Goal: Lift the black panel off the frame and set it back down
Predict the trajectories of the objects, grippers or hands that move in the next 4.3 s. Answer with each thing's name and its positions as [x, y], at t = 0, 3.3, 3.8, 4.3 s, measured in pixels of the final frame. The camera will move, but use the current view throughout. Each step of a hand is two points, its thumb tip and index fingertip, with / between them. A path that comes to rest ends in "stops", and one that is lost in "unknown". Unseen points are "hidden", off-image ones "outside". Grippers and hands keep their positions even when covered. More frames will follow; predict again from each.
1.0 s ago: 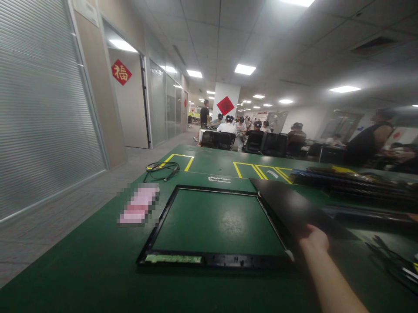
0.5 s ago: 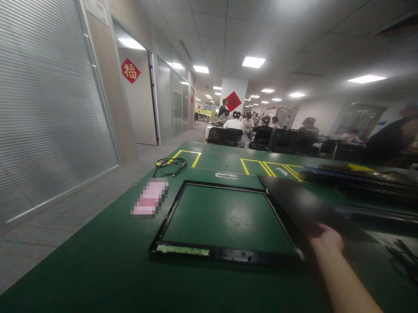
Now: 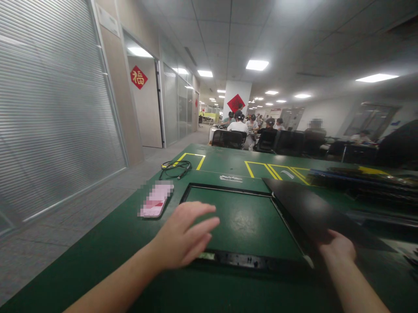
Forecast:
flat black panel: [317, 211] hidden [256, 203] [232, 205]

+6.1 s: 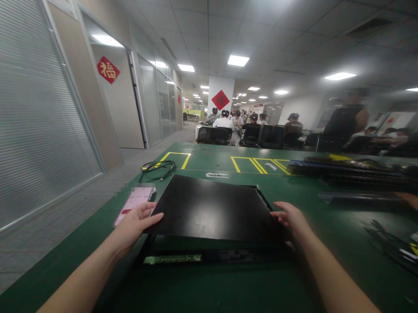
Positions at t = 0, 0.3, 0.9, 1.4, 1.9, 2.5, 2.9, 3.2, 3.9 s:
left hand: [168, 218]/[161, 206] [171, 217]/[164, 208] [172, 223]/[167, 211] [168, 218]/[168, 209] [167, 216]/[167, 207] [166, 221]/[165, 216] [166, 223]/[165, 218] stops
right hand: [276, 204]/[274, 203] [276, 206]/[274, 207] [274, 211]/[270, 211] [275, 213]/[270, 212] stops

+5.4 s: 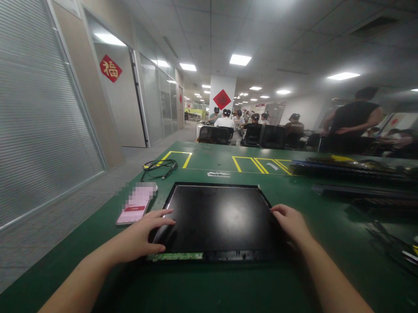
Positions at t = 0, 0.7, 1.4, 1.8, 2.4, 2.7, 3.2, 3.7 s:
left hand: [160, 249]/[174, 223] [151, 248]/[169, 224] [153, 248]/[170, 228] [152, 249]/[170, 229] [152, 249]/[171, 233] [152, 249]/[170, 233] [153, 248]/[171, 230] [157, 245]/[172, 230]
right hand: [275, 212]/[270, 213] [267, 218]/[259, 211] [266, 218]/[259, 212] stops

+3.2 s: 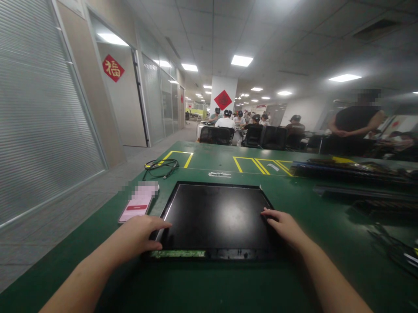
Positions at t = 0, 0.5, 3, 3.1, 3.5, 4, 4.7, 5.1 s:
left hand: [156, 246]/[173, 229] [160, 243]/[174, 229] [162, 215]/[167, 204] [162, 215]/[167, 205] [165, 212]/[165, 201] [169, 215]/[166, 201] [170, 214]/[173, 209] [172, 215]/[171, 211]
right hand: [268, 220]/[260, 215] [268, 220]/[260, 215] [279, 222]/[269, 212] stops

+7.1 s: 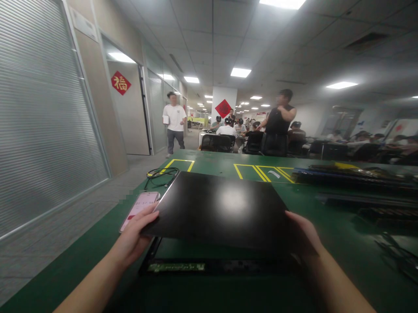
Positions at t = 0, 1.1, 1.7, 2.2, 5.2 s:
flat black panel: [222, 208] [299, 201] [308, 208] [302, 210] [213, 213]
left hand: [164, 212]/[168, 202] [172, 235]/[176, 223] [172, 237]/[177, 225] [172, 239]/[178, 226] [153, 211]/[158, 199]
right hand: [283, 211]/[274, 215] [320, 215]/[332, 220] [317, 219]/[328, 221] [309, 226]/[319, 226] unknown

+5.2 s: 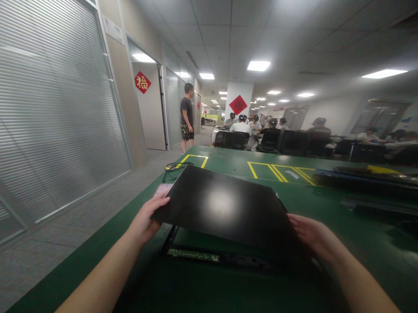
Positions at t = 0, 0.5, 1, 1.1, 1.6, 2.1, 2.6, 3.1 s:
flat black panel: [229, 207] [231, 208] [233, 211] [233, 211] [234, 215] stops
left hand: [174, 199]/[177, 189] [182, 205]/[183, 195] [188, 210]/[189, 199] [189, 211]/[190, 199] [191, 214]/[192, 204] [191, 217]/[193, 205] [191, 218]/[191, 203] [191, 215]/[189, 202]

